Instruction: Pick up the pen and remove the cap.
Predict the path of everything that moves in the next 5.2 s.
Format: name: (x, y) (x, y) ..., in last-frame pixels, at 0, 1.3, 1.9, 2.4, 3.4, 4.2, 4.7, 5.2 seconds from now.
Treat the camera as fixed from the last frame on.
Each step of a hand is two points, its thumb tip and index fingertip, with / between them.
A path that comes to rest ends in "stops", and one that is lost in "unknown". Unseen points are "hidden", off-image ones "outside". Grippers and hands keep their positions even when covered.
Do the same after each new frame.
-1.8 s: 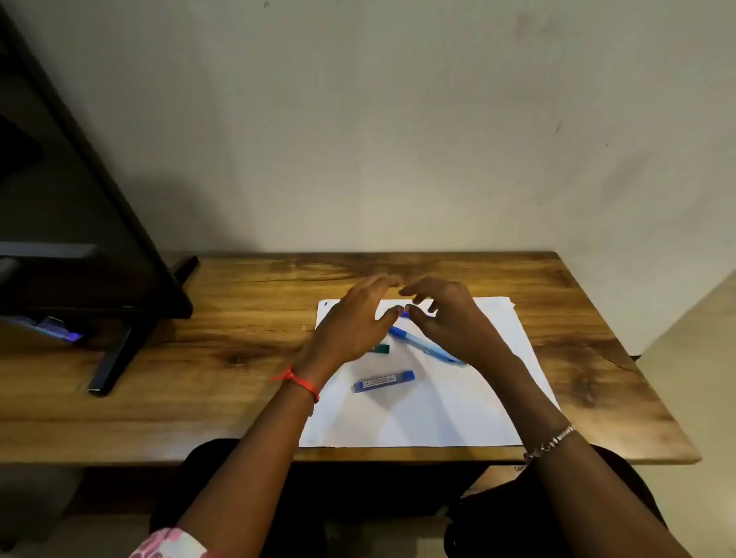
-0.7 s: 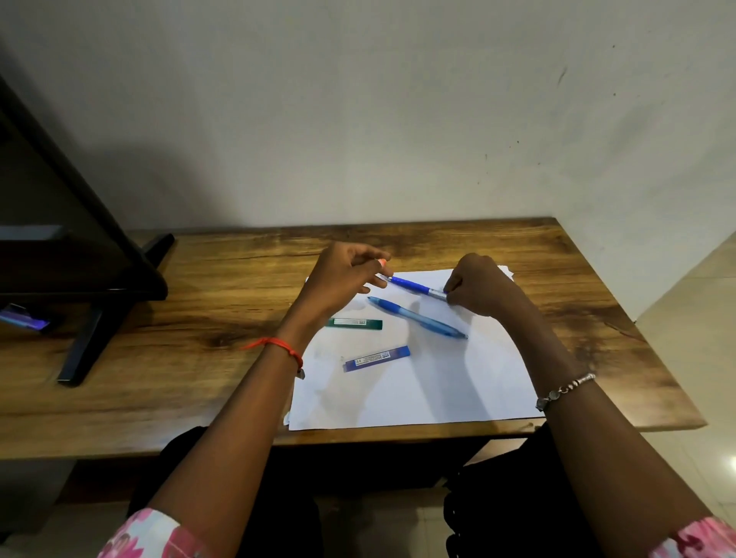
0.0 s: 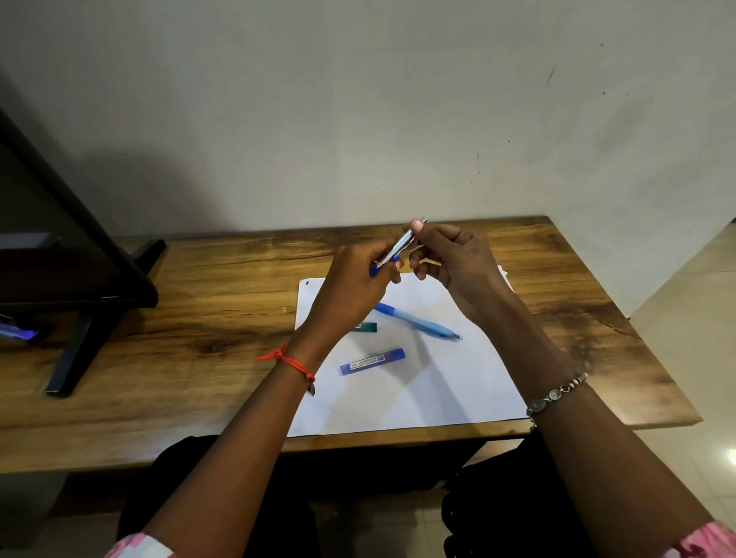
blue and silver mechanical pencil: (389, 255) (393, 265) (391, 270) (383, 271) (385, 274) (391, 285) (393, 283) (393, 295)
small silver pencil cap: (422, 222) (428, 239) (463, 235) (460, 262) (455, 302) stops
left hand: (398, 258)/(406, 243) (406, 259)/(409, 254) (403, 261)/(405, 261) (397, 263)/(401, 264) (399, 265)/(400, 267) (407, 287)/(407, 284) (356, 281)/(367, 272) (359, 287)/(365, 275)
right hand: (412, 226)/(402, 237) (425, 237)/(420, 243) (455, 232)/(454, 237) (451, 306)/(449, 301) (463, 300)/(467, 285) (411, 287)/(402, 272) (423, 287)/(421, 275) (420, 294)/(420, 280)

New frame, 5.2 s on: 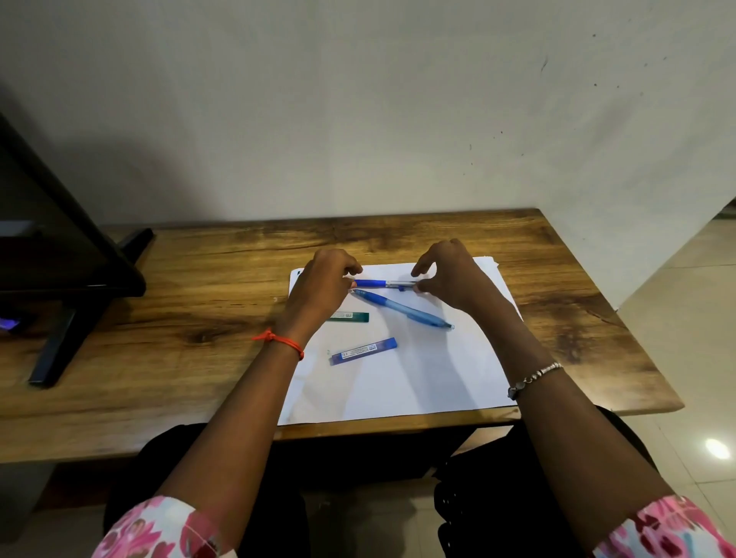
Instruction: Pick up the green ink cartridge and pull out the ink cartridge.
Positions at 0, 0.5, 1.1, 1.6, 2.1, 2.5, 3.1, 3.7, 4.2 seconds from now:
green lead refill case: (345, 316) (345, 316) (349, 320) (354, 280) (371, 274) (379, 276) (364, 276) (366, 281) (369, 284)
small green case cap: (365, 316) (365, 316) (365, 320) (376, 266) (393, 246) (430, 227) (425, 280) (426, 289) (425, 291)
left hand: (351, 277)/(358, 266) (346, 261)/(352, 249) (348, 322)/(343, 314) (366, 283)/(364, 278) (377, 263)/(391, 270) (382, 270)/(396, 275) (373, 261)/(380, 271) (377, 269)/(382, 279) (380, 273)/(381, 280)
right hand: (413, 284)/(413, 271) (377, 328)/(375, 316) (377, 309)/(377, 301) (379, 266)/(379, 278) (397, 240)/(392, 252) (429, 230)/(420, 237) (402, 274)/(392, 272) (404, 284)/(394, 285) (404, 288)/(392, 290)

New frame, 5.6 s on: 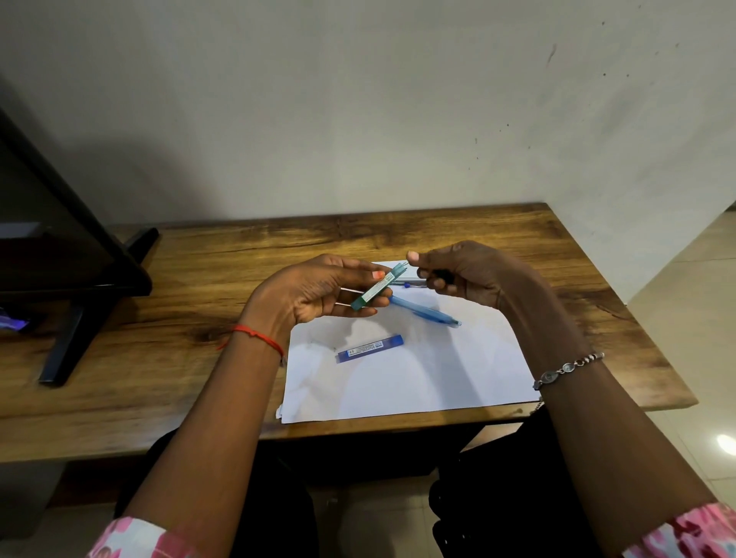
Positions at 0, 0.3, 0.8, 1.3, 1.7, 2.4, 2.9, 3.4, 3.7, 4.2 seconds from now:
green lead refill case: (379, 286) (380, 285) (382, 282) (381, 272) (384, 275) (386, 276) (370, 276) (372, 268) (369, 263) (371, 262)
small green case cap: (443, 275) (446, 263) (443, 252) hidden hidden hidden hidden hidden (434, 257) hidden
thin pencil lead: hidden (406, 252) (410, 240) (424, 219) (409, 230) (404, 239) (420, 227) (399, 249) (396, 253) (394, 255)
left hand: (381, 278)/(393, 278) (382, 276)/(395, 273) (383, 274)/(396, 272) (382, 263)/(398, 265) (385, 265)/(399, 268) (388, 268)/(401, 269) (374, 265)/(393, 266) (398, 263)/(396, 264) (389, 262)/(389, 265) (387, 266)/(385, 270)
right hand: (404, 259)/(411, 270) (405, 235)/(420, 252) (411, 222)/(420, 242) (428, 200)/(432, 226) (413, 212)/(418, 230) (404, 221)/(406, 234) (421, 211)/(424, 232) (398, 227)/(404, 246) (426, 245)/(412, 244) (421, 219)/(415, 224)

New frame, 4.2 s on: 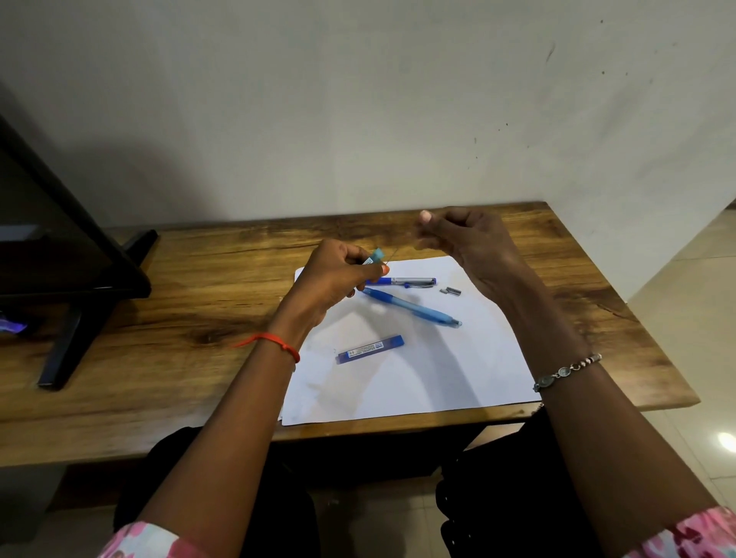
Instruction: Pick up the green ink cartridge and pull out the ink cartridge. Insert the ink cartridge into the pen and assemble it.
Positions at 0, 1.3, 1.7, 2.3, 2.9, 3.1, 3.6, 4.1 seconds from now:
green lead refill case: (370, 262) (371, 269) (369, 268) (370, 271) (353, 306) (360, 311) stops
small green case cap: hidden (388, 258) (385, 258) (380, 266) (377, 301) (381, 311) stops
thin pencil lead: (393, 255) (395, 268) (393, 267) (361, 270) (330, 272) (352, 270) hidden hidden
left hand: (386, 267)/(384, 270) (390, 276)/(389, 277) (389, 275)/(386, 274) (387, 279)/(383, 281) (319, 282)/(323, 283) (346, 278)/(347, 278) (379, 266)/(377, 257) (382, 272)/(384, 268)
right hand: (421, 219)/(414, 224) (392, 256)/(385, 245) (387, 255)/(380, 244) (382, 267)/(378, 256) (376, 309)/(374, 295) (375, 287)/(377, 279) (423, 222)/(420, 232) (452, 212)/(446, 222)

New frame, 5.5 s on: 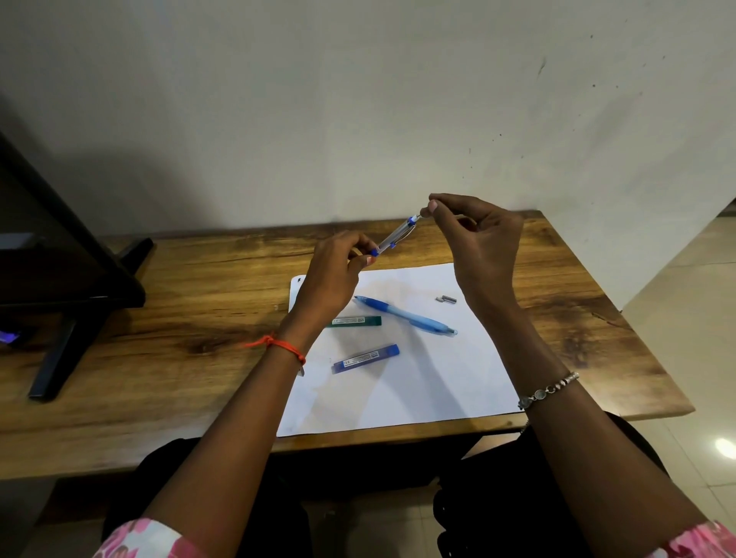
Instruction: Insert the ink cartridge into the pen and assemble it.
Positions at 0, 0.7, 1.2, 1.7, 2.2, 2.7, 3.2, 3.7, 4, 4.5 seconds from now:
small silver pencil cap: (450, 299) (450, 299) (450, 299) (450, 299) (450, 299) (450, 299) (450, 299) (450, 299) (450, 299) (445, 269)
tiny pencil eraser plug: (439, 299) (439, 299) (435, 265) (428, 219) (422, 214) (421, 215) (423, 219) (422, 221) (422, 211) (420, 205)
right hand: (432, 202)/(432, 190) (447, 281)/(442, 275) (432, 302)/(437, 284) (434, 224)/(428, 219) (424, 217)/(422, 205) (425, 219)/(422, 205) (426, 222)/(422, 205) (423, 227)/(421, 207) (432, 250)/(430, 242) (438, 288)/(444, 285)

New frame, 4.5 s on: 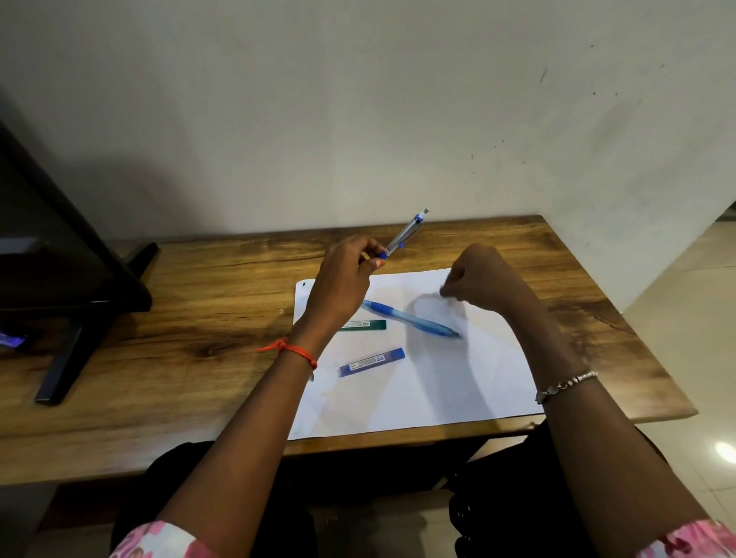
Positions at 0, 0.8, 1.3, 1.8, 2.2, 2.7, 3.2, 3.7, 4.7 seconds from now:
blue and silver mechanical pencil: (388, 252) (392, 257) (394, 258) (393, 257) (393, 258) (395, 258) (394, 257) (421, 238) (476, 145)
small silver pencil cap: (450, 273) (443, 218) (451, 211) (458, 207) (443, 215) (443, 216) (437, 220) (441, 174) (523, 49)
tiny pencil eraser plug: (425, 211) (434, 220) (433, 224) (436, 222) hidden hidden hidden hidden hidden
left hand: (377, 257)/(383, 255) (381, 261)/(387, 259) (383, 262)/(387, 259) (383, 263)/(386, 259) (383, 262)/(387, 259) (384, 262)/(388, 259) (383, 258)/(388, 256) (412, 245)/(418, 239) (415, 245)/(438, 247)
right hand: (442, 292)/(448, 289) (449, 219)/(436, 209) (455, 214)/(439, 197) (460, 202)/(455, 197) (443, 210)/(446, 203) (445, 215)/(446, 204) (440, 217)/(435, 208) (429, 180)/(406, 192) (517, 49)/(482, 100)

